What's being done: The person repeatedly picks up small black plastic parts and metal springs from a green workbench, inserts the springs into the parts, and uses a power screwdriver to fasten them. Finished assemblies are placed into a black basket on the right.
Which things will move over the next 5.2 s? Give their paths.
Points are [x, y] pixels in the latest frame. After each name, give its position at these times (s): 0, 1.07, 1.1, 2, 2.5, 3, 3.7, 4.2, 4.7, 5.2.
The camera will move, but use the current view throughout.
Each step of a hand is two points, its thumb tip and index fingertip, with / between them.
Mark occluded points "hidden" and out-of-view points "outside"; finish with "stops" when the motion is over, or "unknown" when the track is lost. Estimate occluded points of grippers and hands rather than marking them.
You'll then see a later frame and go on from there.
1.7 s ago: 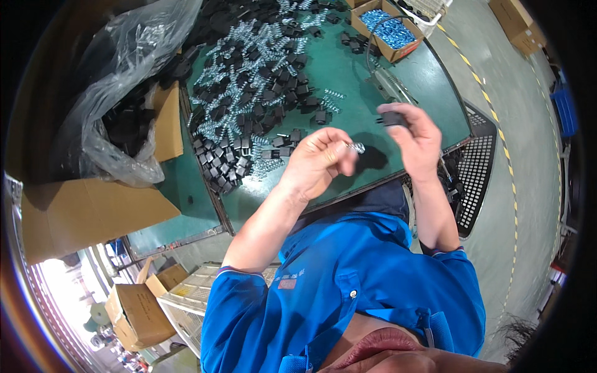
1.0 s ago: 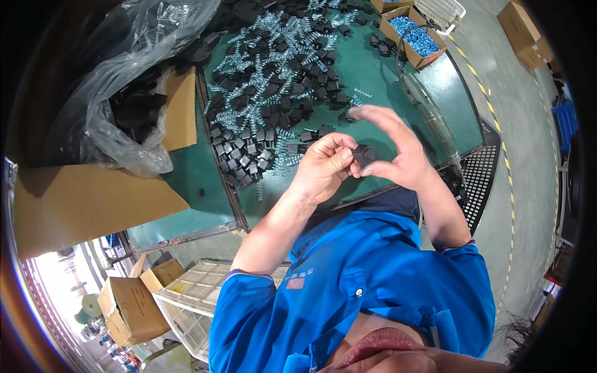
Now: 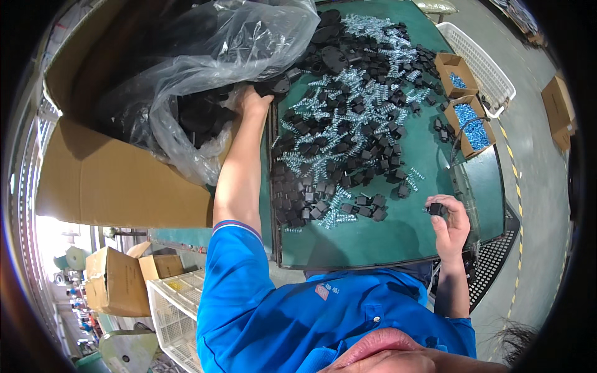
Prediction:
small black plastic cap: [437, 210] [434, 225] [434, 225] [422, 225] [422, 229] stops
black plastic bracket with oval plate: [272, 88] [408, 253] [408, 253] [408, 232] [402, 230] stops
green power screwdriver: [464, 196] [464, 196] [464, 196] [464, 196] [466, 195] [517, 223] [501, 222] [501, 223] [495, 225] [498, 212]
left hand: [271, 96]/[251, 85] [408, 220]/[419, 199] [409, 222]/[420, 199] [415, 240]/[423, 220] stops
right hand: [432, 216]/[437, 203] [425, 229]/[440, 214] [426, 228]/[441, 213] [427, 235]/[435, 229] [458, 217]/[477, 195] [487, 234]/[503, 200] [464, 226]/[486, 194] [461, 227]/[483, 194] [427, 233]/[462, 200] [450, 231]/[477, 186]

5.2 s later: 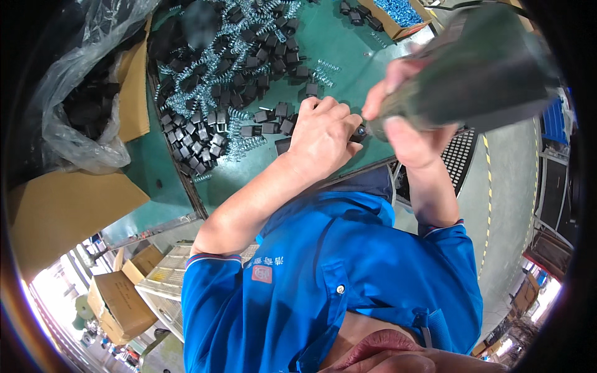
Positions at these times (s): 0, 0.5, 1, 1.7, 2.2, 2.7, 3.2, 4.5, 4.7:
small black plastic cap: [359, 133] [388, 133] hidden hidden hidden hidden hidden hidden hidden
black plastic bracket with oval plate: [322, 141] [363, 169] [420, 183] hidden hidden hidden hidden hidden hidden
green power screwdriver: [457, 86] [395, 79] [407, 79] [407, 79] [407, 79] [407, 79] [399, 82] [393, 78] [398, 74]
metal coil spring: [328, 65] [328, 65] [328, 65] [338, 73] [367, 20] outside outside outside outside
left hand: [352, 145]/[353, 125] [360, 114]/[387, 132] [414, 155]/[417, 162] [328, 80]/[329, 70] [361, 25]/[367, 17] outside outside outside outside
right hand: [382, 126]/[407, 53] [396, 97]/[408, 66] [441, 161]/[423, 140] [407, 23]/[410, 20] [406, 8]/[408, 9] [418, 150]/[422, 141] [395, 144]/[398, 137] [397, 136]/[401, 132] [404, 142]/[409, 137]

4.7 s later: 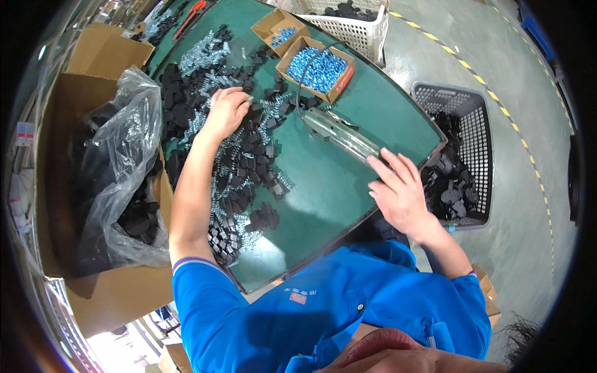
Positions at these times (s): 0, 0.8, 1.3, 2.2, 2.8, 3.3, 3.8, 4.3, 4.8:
metal coil spring: [248, 100] [387, 147] [386, 156] [271, 211] hidden hidden [268, 224] [304, 224] [322, 219]
small black plastic cap: hidden hidden hidden [295, 195] [313, 212] [289, 222] [290, 206] [328, 209] [344, 206]
left hand: [247, 102]/[247, 97] [380, 150]/[383, 141] [387, 160]/[388, 147] [280, 213]/[273, 212] [301, 217]/[308, 208] [286, 231]/[280, 223] [211, 193]/[197, 185] [168, 197]/[165, 194] [170, 170]/[157, 160]
right hand: [378, 193]/[379, 187] [411, 189]/[407, 185] [414, 189]/[416, 183] [297, 204]/[284, 188] [316, 235]/[300, 198] [290, 235]/[282, 215] [291, 215]/[286, 198] [327, 215]/[325, 201] [344, 213]/[341, 198]

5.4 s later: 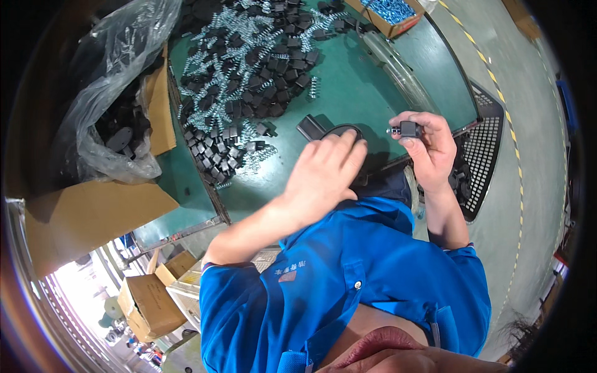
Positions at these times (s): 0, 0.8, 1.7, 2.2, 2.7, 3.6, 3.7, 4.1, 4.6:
green power screwdriver: [398, 73] [398, 73] [398, 73] [398, 73] [395, 68] [456, 109] [455, 108] [446, 114] [429, 68]
small black plastic cap: [409, 130] [366, 138] [367, 137] [361, 130] [362, 138] [369, 140] stops
black plastic bracket with oval plate: [334, 138] [345, 177] [344, 168] [347, 138] [333, 146] stops
left hand: [351, 194]/[364, 142] [329, 139]/[351, 124] [345, 149]/[350, 122] [355, 148]/[355, 121] [357, 153]/[359, 128] [361, 155]/[366, 130] [361, 153]/[366, 130] [367, 150]/[362, 133] [365, 151]/[362, 132]
right hand: [404, 140]/[410, 120] [354, 150]/[367, 127] [364, 148]/[369, 129] [370, 140]/[379, 136] [395, 96]/[411, 66] [397, 132]/[417, 88] [395, 132]/[415, 88] [344, 144]/[378, 85] [350, 127]/[366, 60]

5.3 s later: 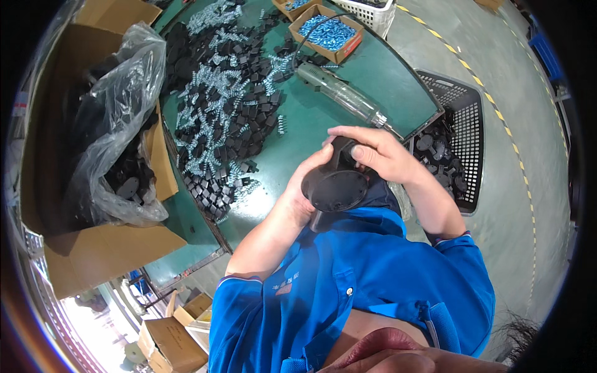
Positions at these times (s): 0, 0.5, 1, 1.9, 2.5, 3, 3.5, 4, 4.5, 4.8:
clear plastic bag: [114, 121] [114, 121] [114, 121] [54, 192] [83, 158] [102, 130] [99, 150] [87, 164] [81, 150] [81, 150]
heap of black plastic brackets: [129, 173] [129, 173] [129, 173] [129, 173] [129, 173] [129, 173] [129, 173] [129, 173] [129, 173] [149, 102]
left hand: [320, 140]/[351, 146] [427, 157]/[432, 166] [148, 137]/[162, 131] [42, 220]/[39, 210] [102, 114]/[123, 99] [96, 87]/[95, 83] [73, 115]/[76, 118] [60, 176]/[58, 176] [141, 94]/[137, 88] [121, 100]/[110, 98]
right hand: [351, 152]/[334, 138] [478, 151]/[481, 130] [332, 181]/[314, 166] [324, 187]/[309, 170] [329, 187]/[316, 173] [329, 186]/[317, 176] [325, 182]/[313, 171] [331, 185]/[320, 175] [331, 186]/[319, 175] [329, 190]/[318, 176]

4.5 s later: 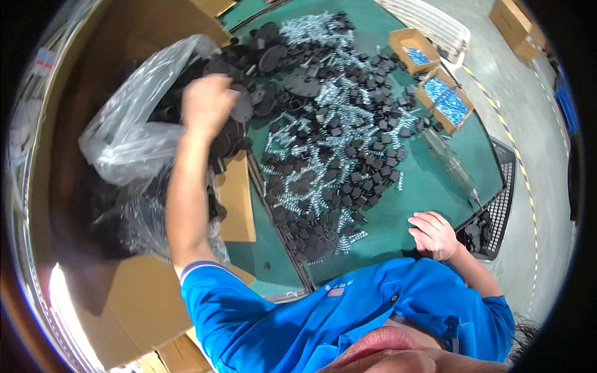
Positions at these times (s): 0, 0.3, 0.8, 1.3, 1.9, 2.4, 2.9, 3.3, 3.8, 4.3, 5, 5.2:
green power screwdriver: [450, 162] [450, 162] [450, 162] [450, 162] [450, 162] [450, 162] [468, 169] [469, 167] [472, 156] stops
cardboard box full of blue screws: [445, 101] [445, 101] [445, 101] [447, 110] [452, 114] [444, 99] [444, 99] [444, 99] [444, 99] [439, 95] [441, 97] [436, 95]
heap of black plastic brackets: [219, 107] [211, 102] [206, 120] [209, 124] stops
heap of small black caps and springs: [338, 140] [338, 140] [338, 140] [338, 140] [337, 135] [339, 131] [344, 143] [342, 134] [342, 143] [344, 147] [346, 157] [336, 150]
left hand: [227, 96]/[219, 85] [178, 91]/[161, 84] [184, 153]/[174, 139] [394, 114]/[397, 103] [389, 100]/[398, 95] [388, 69]/[383, 53] [400, 122]/[405, 111] [416, 166]/[422, 153] [398, 210]/[404, 201] [377, 197]/[379, 176] [384, 151]/[382, 128] [350, 101]/[336, 80]
right hand: [419, 240]/[414, 230] [418, 243]/[413, 231] [457, 156]/[461, 144] [450, 142]/[457, 134] [452, 148]/[460, 141] [448, 151]/[456, 130] [466, 196]/[479, 168] [466, 191]/[479, 166] [472, 173]/[478, 150] [442, 92]/[439, 86] [457, 79]/[453, 77] [456, 71]/[451, 70]

